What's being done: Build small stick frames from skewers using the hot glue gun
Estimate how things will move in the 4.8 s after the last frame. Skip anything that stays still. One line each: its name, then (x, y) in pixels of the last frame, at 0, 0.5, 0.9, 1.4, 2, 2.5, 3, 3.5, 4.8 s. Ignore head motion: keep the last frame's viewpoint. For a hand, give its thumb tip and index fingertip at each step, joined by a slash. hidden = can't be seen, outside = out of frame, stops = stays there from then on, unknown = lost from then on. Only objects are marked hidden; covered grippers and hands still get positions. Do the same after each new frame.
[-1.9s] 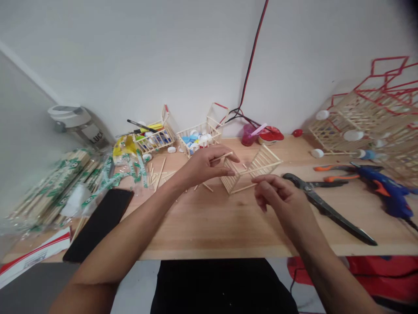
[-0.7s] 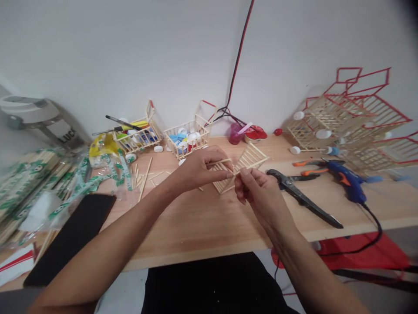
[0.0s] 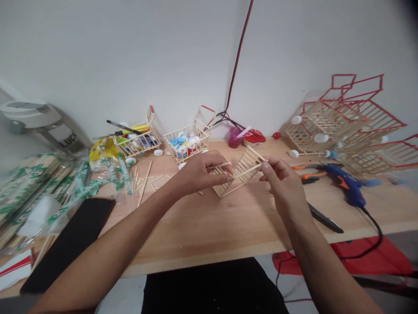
short wooden skewer stick: (221, 166) (213, 137) (236, 148) (235, 154) (237, 155) (235, 153) (234, 144) (202, 156) (169, 157)
unfinished wooden stick frame: (238, 172) (238, 172) (239, 172) (240, 172) (243, 173) (238, 173) (236, 174) (237, 176) (230, 180)
left hand: (233, 179)/(233, 177) (223, 132)/(228, 138) (245, 148)/(239, 150) (238, 157)/(234, 159) (239, 159)/(235, 160) (236, 157)/(233, 158) (234, 148)/(233, 151) (213, 169)/(214, 166) (175, 150)/(178, 149)
right hand: (262, 163)/(260, 161) (279, 155)/(268, 154) (269, 151)/(264, 149) (265, 158)/(260, 153) (272, 159)/(259, 152) (253, 169)/(252, 154) (253, 169)/(251, 157) (252, 169)/(248, 157) (289, 216)/(281, 219)

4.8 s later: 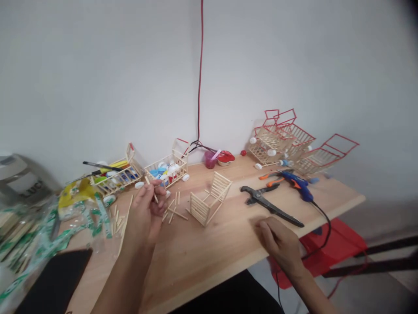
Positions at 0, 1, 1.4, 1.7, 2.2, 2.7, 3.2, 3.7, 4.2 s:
short wooden skewer stick: (152, 190) (166, 190) (164, 188) (183, 169) (190, 167) (199, 169) stops
blue hot glue gun: (298, 183) (302, 183) (297, 180) (290, 175) (270, 161) (244, 175) (237, 175) stops
left hand: (157, 184)/(160, 182) (171, 190)/(172, 185) (168, 187)/(169, 187) (186, 172)/(185, 176) (194, 169)/(193, 172) (201, 174)/(199, 175) stops
right hand: (262, 223)/(258, 228) (303, 188)/(306, 193) unknown

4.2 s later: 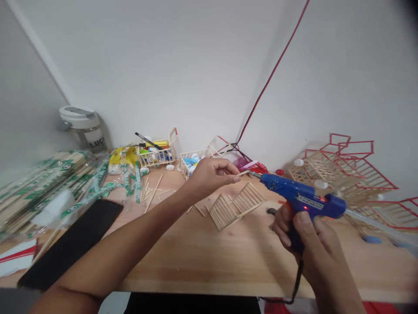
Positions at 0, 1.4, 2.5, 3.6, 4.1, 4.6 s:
short wooden skewer stick: (240, 174) (240, 174) (240, 174) (236, 166) (240, 170) (226, 156)
blue hot glue gun: (303, 199) hidden (301, 199) (362, 218) (352, 230) (345, 238)
left hand: (243, 179)/(239, 178) (242, 179)/(238, 178) (244, 179)/(240, 180) (238, 170)/(236, 172) (243, 175)/(239, 175) (235, 161)/(230, 162)

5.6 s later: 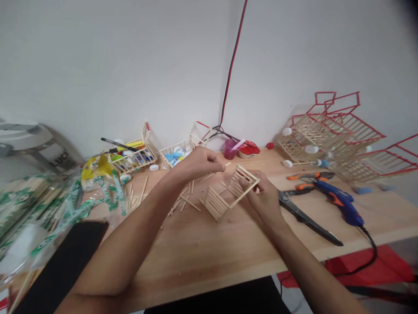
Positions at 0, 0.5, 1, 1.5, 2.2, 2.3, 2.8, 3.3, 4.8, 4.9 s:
short wooden skewer stick: (216, 172) (220, 176) stops
left hand: (225, 169)/(219, 175) (232, 172)/(220, 176) (234, 174)/(223, 177) (235, 174)/(225, 178) (233, 172)/(232, 178) stops

